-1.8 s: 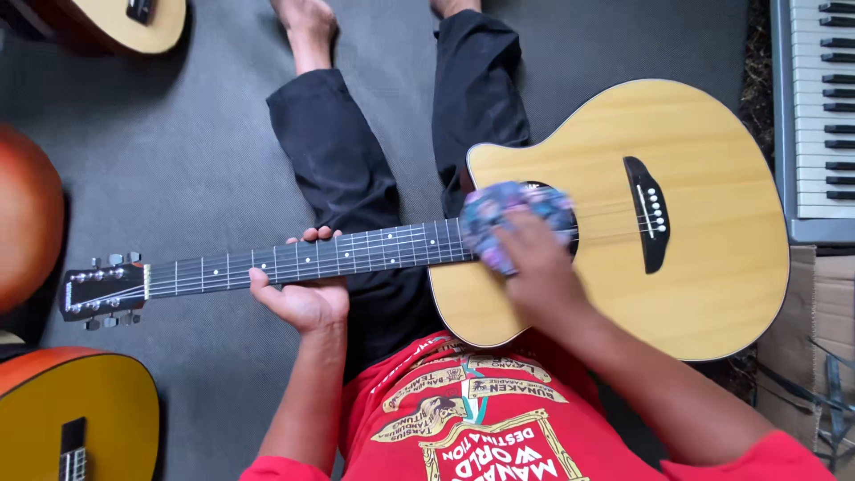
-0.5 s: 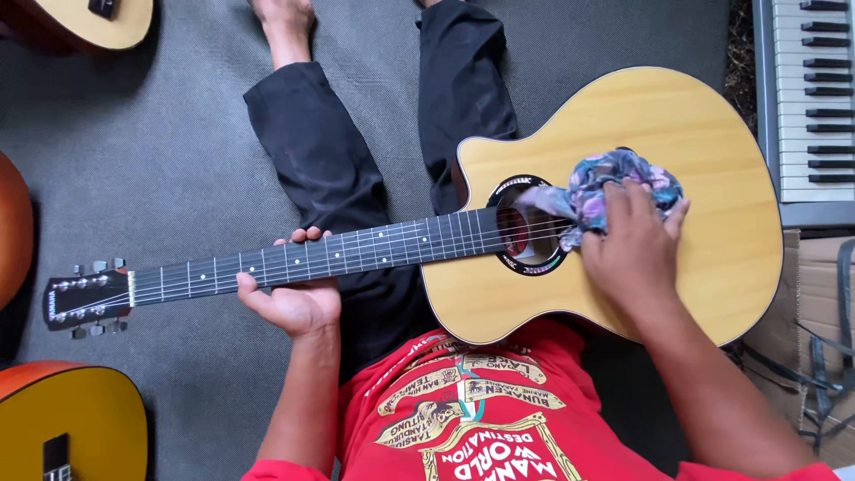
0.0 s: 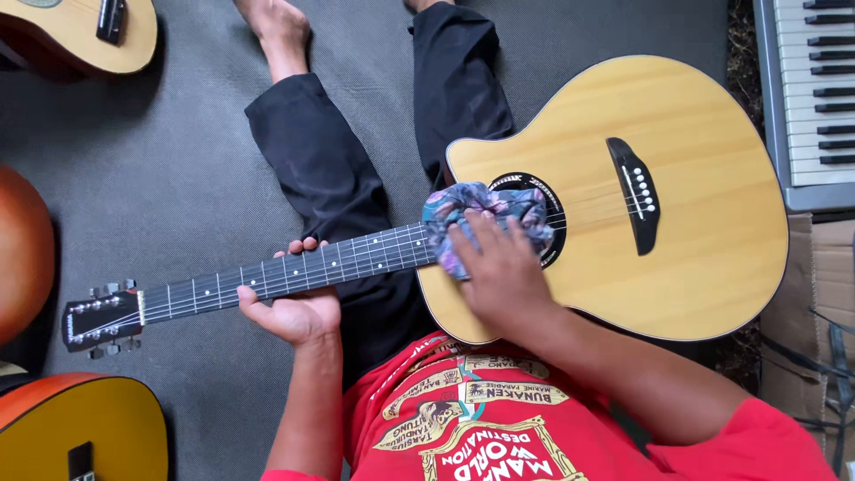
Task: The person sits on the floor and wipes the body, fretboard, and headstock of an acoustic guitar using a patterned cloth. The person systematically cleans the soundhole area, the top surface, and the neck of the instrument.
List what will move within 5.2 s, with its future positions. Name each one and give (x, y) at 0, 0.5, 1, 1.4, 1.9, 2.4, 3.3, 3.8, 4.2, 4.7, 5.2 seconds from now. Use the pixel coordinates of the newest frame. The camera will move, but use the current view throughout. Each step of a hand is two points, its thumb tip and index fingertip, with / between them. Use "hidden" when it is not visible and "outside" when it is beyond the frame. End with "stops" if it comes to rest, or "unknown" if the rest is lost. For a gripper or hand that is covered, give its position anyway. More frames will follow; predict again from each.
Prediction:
blue and purple patterned cloth: (486, 222) (592, 186) (521, 208) (550, 199) (562, 200) (469, 223) (466, 224) (574, 191) (430, 239) (623, 264) (417, 291)
right hand: (462, 274)/(449, 229) (577, 230)/(575, 184) (528, 256)/(493, 218) (549, 246)/(528, 200) (560, 236)/(545, 214) (464, 267)/(438, 241) (457, 288)/(437, 236) (581, 232)/(566, 191) (411, 278)/(397, 257) (611, 336)/(600, 289) (419, 350)/(403, 331)

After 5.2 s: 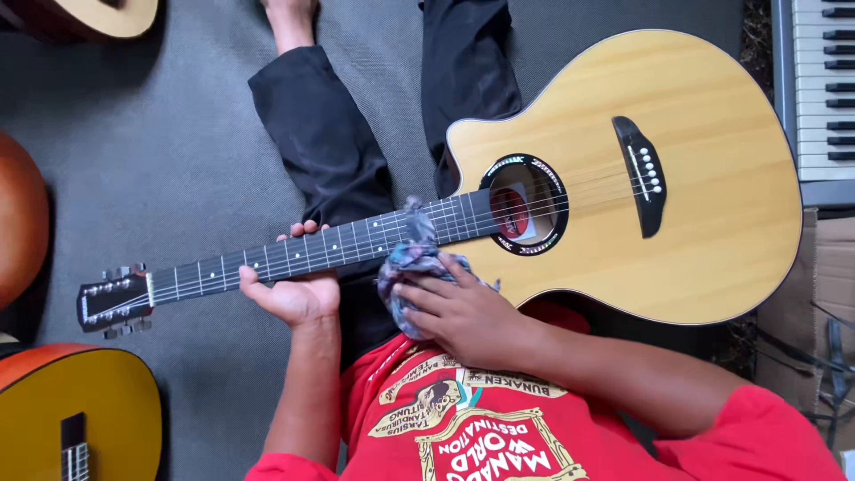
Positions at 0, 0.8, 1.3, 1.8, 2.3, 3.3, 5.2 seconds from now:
natural wood cutaway acoustic guitar: (583, 194) (581, 201) (576, 197) (583, 197) (581, 198) (615, 181) (643, 211)
blue and purple patterned cloth: (419, 274) (418, 266) (649, 234) (435, 265) (484, 291) (792, 278) (796, 257)
left hand: (241, 265)/(281, 241) (248, 266)/(286, 241) (242, 269)/(279, 246) (245, 261)/(284, 239) (246, 257)/(285, 236) (211, 266)/(264, 241) (277, 278)/(310, 263)
right hand: (420, 332)/(404, 313) (431, 327)/(412, 292) (645, 289)/(636, 260) (445, 336)/(417, 296) (513, 319)/(506, 295) (844, 237)/(825, 209) (805, 224)/(781, 196)

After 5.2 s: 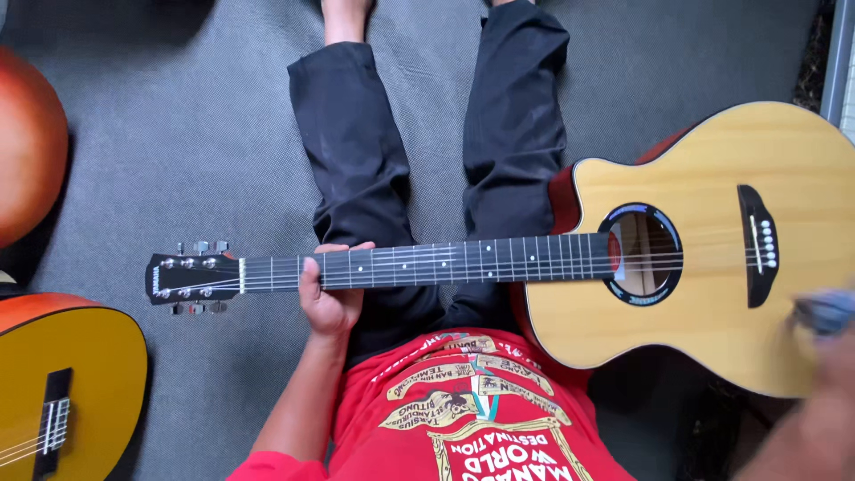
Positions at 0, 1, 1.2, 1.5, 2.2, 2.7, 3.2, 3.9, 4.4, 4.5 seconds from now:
natural wood cutaway acoustic guitar: (696, 251) (679, 233) (678, 238) (669, 241) (675, 238) (677, 238) (680, 234) (680, 225) (682, 233) (682, 232)
blue and purple patterned cloth: (826, 314) (376, 238) (490, 234) (555, 245) (447, 237) (441, 234) (463, 231) (348, 237) (571, 230) (562, 231)
left hand: (306, 262)/(340, 250) (265, 264)/(322, 242) (258, 263)/(328, 238) (261, 267)/(328, 240) (272, 257)/(322, 238) (276, 259)/(325, 239) (274, 252)/(323, 232) (275, 250)/(314, 232) (276, 251)/(325, 235) (276, 249)/(325, 234)
right hand: (844, 285)/(819, 252) (341, 279)/(337, 236) (467, 276)/(463, 244) (526, 263)/(534, 230) (429, 277)/(425, 226) (420, 267)/(404, 229) (443, 276)/(438, 226) (323, 282)/(323, 232) (540, 258)/(559, 210) (528, 254)/(545, 208)

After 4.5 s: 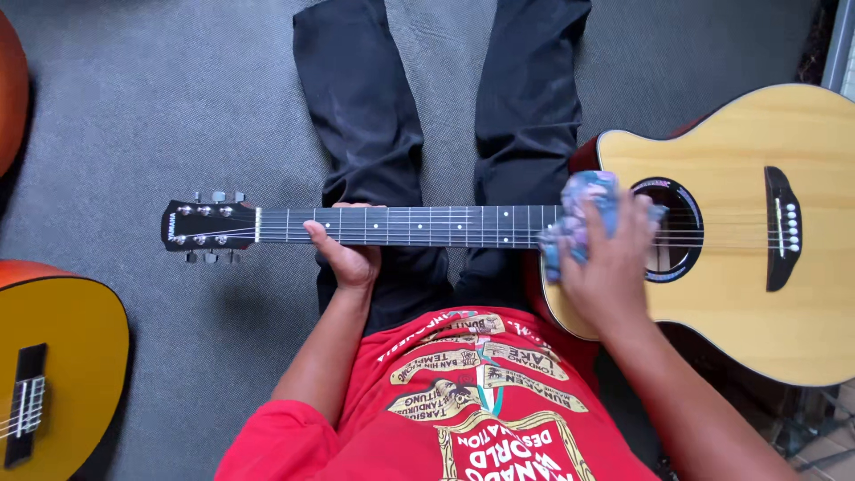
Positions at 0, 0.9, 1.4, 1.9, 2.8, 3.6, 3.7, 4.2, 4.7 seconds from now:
natural wood cutaway acoustic guitar: (717, 230) (720, 228) (725, 221) (714, 222) (715, 222) (711, 219) (710, 219) (704, 215) (714, 218)
blue and purple patterned cloth: (592, 223) (612, 219) (418, 208) (590, 209) (591, 214) (549, 213) (599, 215) (401, 211) (603, 206)
right hand: (555, 245)/(576, 200) (586, 240)/(603, 203) (384, 239)/(392, 210) (552, 236)/(578, 186) (564, 255)/(579, 199) (530, 252)/(532, 205) (567, 250)/(582, 201) (389, 256)/(378, 211) (561, 228)/(586, 189)

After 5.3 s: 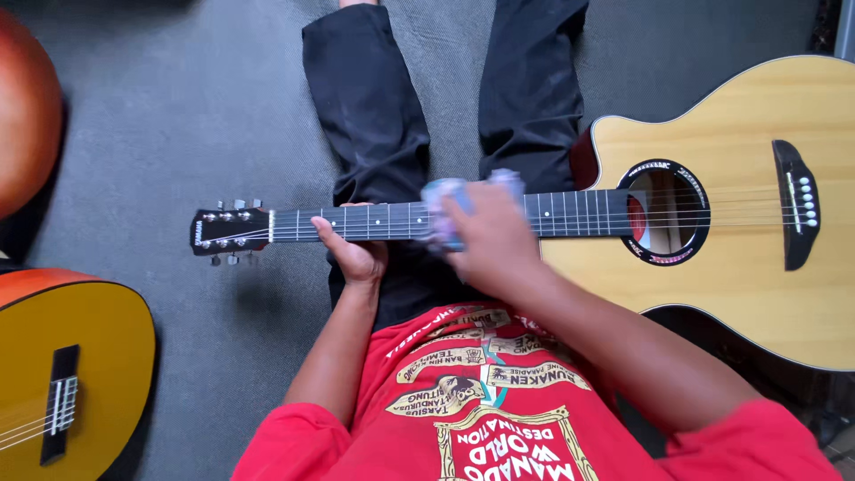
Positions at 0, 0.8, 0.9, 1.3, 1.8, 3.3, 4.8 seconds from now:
natural wood cutaway acoustic guitar: (723, 210) (719, 208) (720, 208) (723, 209) (718, 209) (760, 221) (745, 228)
blue and purple patterned cloth: (465, 210) (399, 210) (433, 212) (621, 201) (481, 214) (548, 237) (455, 233)
left hand: (315, 219)/(353, 209) (313, 218)/(347, 209) (314, 218)/(350, 209) (316, 218)/(356, 207) (300, 218)/(345, 198) (341, 237)/(373, 229) (324, 236)/(357, 217)
right hand: (444, 245)/(446, 199) (393, 255)/(378, 211) (432, 257)/(417, 211) (584, 232)/(605, 183) (466, 224)/(464, 194) (535, 257)/(528, 217) (413, 283)/(424, 228)

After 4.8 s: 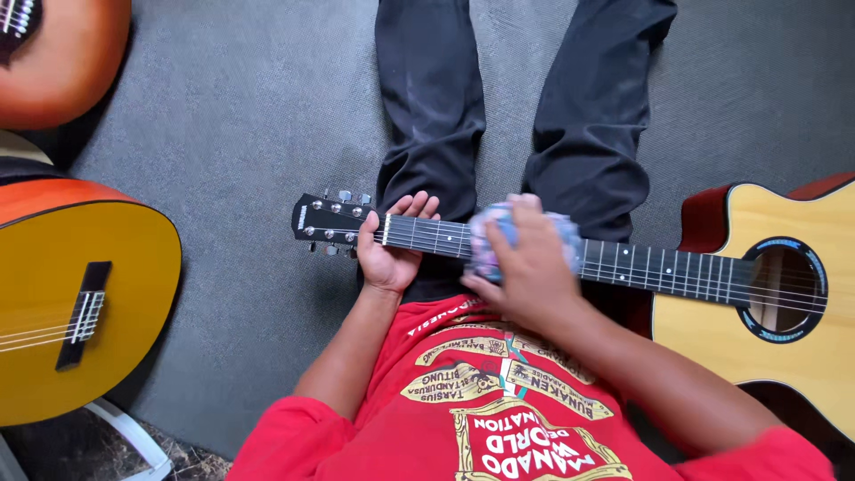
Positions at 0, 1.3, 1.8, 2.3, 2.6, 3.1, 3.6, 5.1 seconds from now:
blue and purple patterned cloth: (518, 238) (438, 221) (521, 233) (490, 231) (593, 252) (438, 225) (560, 248) (514, 231)
left hand: (372, 211)/(409, 197) (365, 215)/(392, 207) (374, 212)/(402, 207) (373, 213)/(399, 209) (376, 214)/(403, 210) (373, 216)/(399, 209) (376, 215)/(401, 210) (378, 216)/(405, 187)
right hand: (465, 281)/(486, 226) (396, 252)/(390, 216) (490, 257)/(502, 225) (460, 265)/(464, 234) (551, 269)/(565, 237) (416, 274)/(411, 228) (524, 276)/(534, 228) (493, 255)/(487, 226)

